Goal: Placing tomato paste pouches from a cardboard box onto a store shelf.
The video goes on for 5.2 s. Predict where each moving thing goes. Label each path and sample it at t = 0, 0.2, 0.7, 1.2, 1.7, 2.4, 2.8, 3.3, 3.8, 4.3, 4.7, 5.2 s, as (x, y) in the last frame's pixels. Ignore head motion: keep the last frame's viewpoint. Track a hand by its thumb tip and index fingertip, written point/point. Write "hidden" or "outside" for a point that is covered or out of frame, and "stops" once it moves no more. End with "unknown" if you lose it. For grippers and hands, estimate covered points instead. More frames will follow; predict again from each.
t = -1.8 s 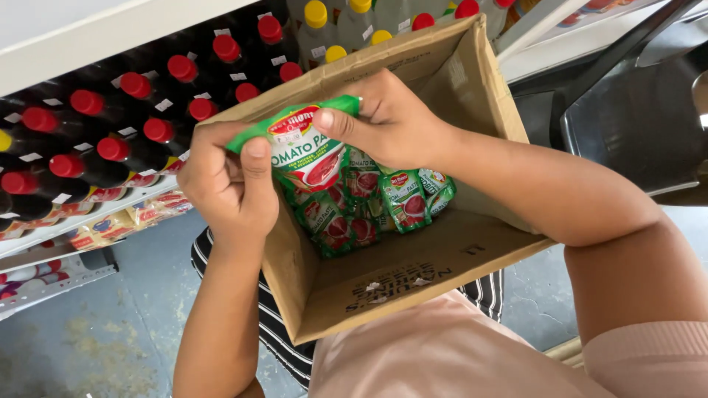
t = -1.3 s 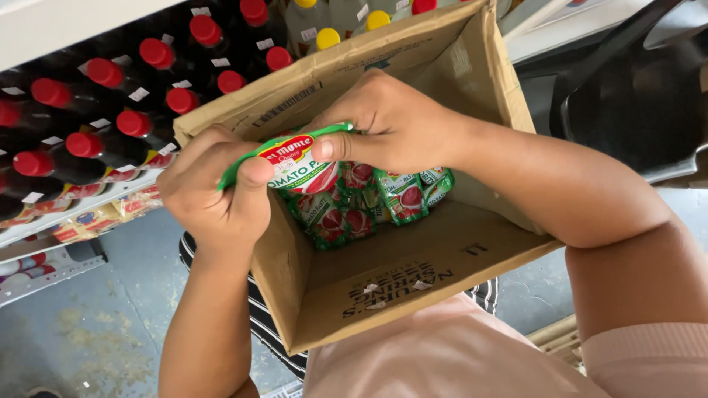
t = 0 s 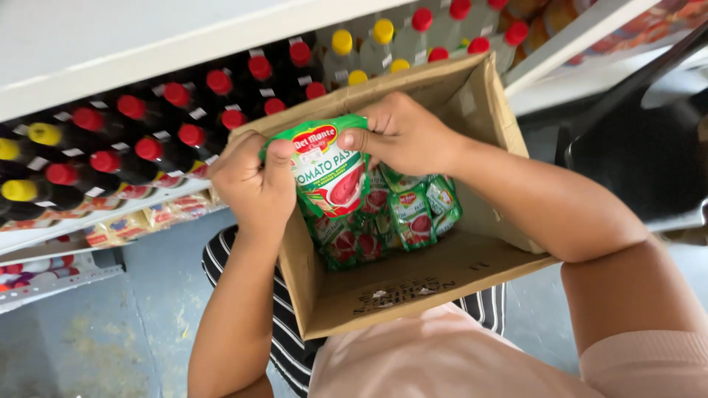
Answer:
green tomato paste pouch: (324, 166) (325, 170) (331, 160) outside outside outside outside stops
left hand: (293, 140)/(266, 161) (297, 137)/(272, 153) (305, 127)/(281, 144) outside outside outside outside (318, 43)/(298, 52) (344, 157)/(341, 152) (340, 157)/(340, 154) (341, 140)/(338, 134) (318, 107)/(320, 97)
right hand: (341, 140)/(342, 153) (337, 140)/(337, 149) (355, 120)/(346, 139) outside outside outside outside (369, 75)/(361, 61) (383, 201)/(373, 194) (387, 152)/(391, 151) (374, 165)/(371, 159) (349, 99)/(349, 88)

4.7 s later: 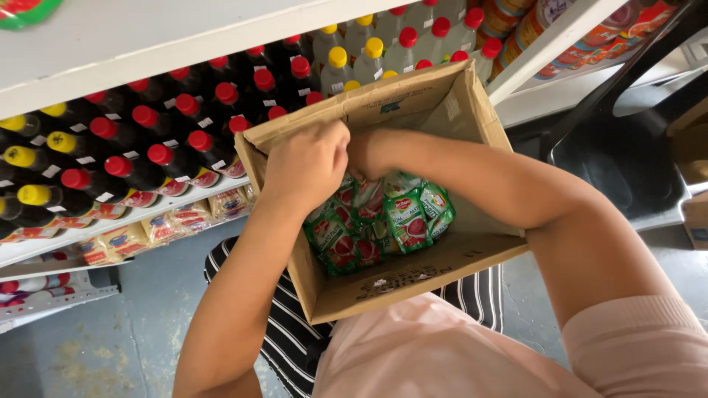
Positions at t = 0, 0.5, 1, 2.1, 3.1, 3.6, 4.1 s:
green tomato paste pouch: hidden (355, 141) (341, 147) (346, 142) (342, 140) outside outside
left hand: (339, 156)/(337, 150) (323, 123)/(322, 115) (297, 107)/(295, 115) (332, 109)/(321, 112) (292, 97)/(288, 128) outside outside
right hand: (368, 181)/(364, 175) (349, 117)/(348, 107) (340, 116)/(333, 117) (335, 114)/(335, 111) (362, 84)/(343, 106) outside outside

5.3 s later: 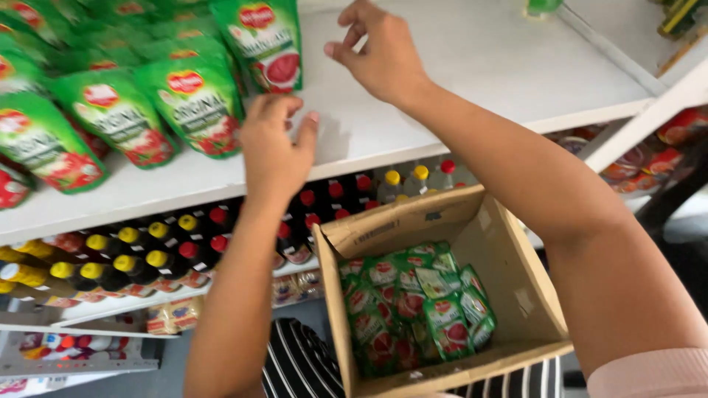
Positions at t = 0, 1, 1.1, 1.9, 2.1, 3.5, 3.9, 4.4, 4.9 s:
green Original tomato sauce pouch: hidden (409, 242) (409, 242) (402, 269) (405, 265) (387, 234) (395, 199) (401, 186) (397, 196)
left hand: (313, 115)/(300, 106) (406, 287)/(394, 273) (405, 288)/(395, 272) (391, 268)/(380, 244) (394, 269)/(380, 248) (369, 200)/(348, 204) (412, 239)/(372, 213) (385, 223)/(363, 207) (363, 225)/(344, 212)
right hand: (329, 54)/(346, 29) (411, 292)/(432, 268) (412, 294)/(430, 271) (414, 261)/(408, 256) (414, 257)/(414, 261) (380, 214)/(372, 215) (419, 168)/(389, 176) (436, 159)/(397, 160) (429, 168)/(394, 170)

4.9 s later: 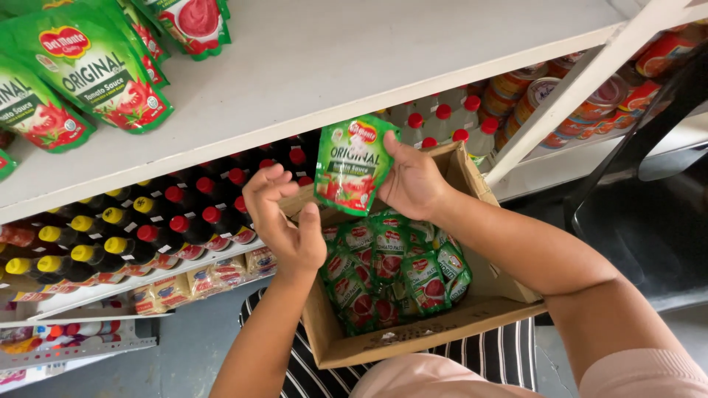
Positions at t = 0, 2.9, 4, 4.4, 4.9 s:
green tomato paste pouch: hidden (203, 1) outside stops
green tomato paste pouch: (193, 22) outside (177, 16) stops
green Original tomato sauce pouch: (352, 165) outside outside outside outside
left hand: (315, 201)/(293, 187) outside (222, 68)/(220, 47) (238, 85)/(236, 68) (231, 85)/(229, 61)
right hand: (390, 130)/(352, 135) outside (250, 12)/(252, 2) (235, 13)/(246, 6) (238, 8)/outside

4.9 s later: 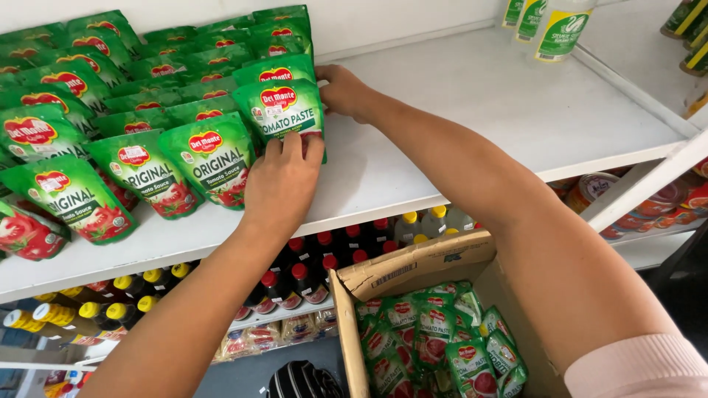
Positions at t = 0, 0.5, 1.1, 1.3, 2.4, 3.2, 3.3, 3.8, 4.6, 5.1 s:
green tomato paste pouch: (283, 118) (283, 119) (283, 120) (283, 120) (284, 118) (281, 113) (281, 112) (283, 108) (307, 137) (307, 137)
left hand: (303, 162)/(306, 144) (303, 162)/(305, 144) (302, 162)/(304, 145) (302, 161)/(303, 146) (300, 163)/(302, 141) (298, 155)/(299, 136) (299, 154)/(302, 134) (301, 155)/(305, 133) (334, 175)/(319, 181) (410, 320)/(413, 316)
right hand: (309, 97)/(303, 83) (306, 89)/(300, 69) (310, 95)/(302, 65) (315, 103)/(307, 73) (309, 103)/(306, 92) (309, 70)/(303, 71) (310, 68)/(308, 75) (306, 67)/(316, 79) unknown

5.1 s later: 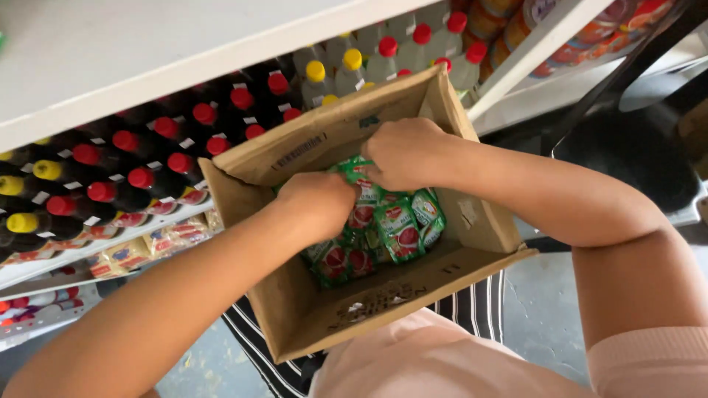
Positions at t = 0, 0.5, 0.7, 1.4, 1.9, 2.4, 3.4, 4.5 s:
green tomato paste pouch: hidden hidden hidden hidden (342, 165) (301, 125) (325, 160) (322, 146)
left hand: (328, 215)/(334, 211) (367, 207)/(370, 198) (367, 212)/(370, 205) (352, 213)/(351, 209) (319, 169)/(319, 161) (270, 71)/(250, 73) (304, 97)/(288, 93) (299, 106)/(291, 103)
right hand: (371, 175)/(381, 166) (395, 185)/(394, 181) (392, 170)/(385, 160) (387, 160)/(377, 153) (340, 196)/(327, 160) (304, 80)/(298, 79) (314, 118)/(313, 113) (335, 110)/(332, 118)

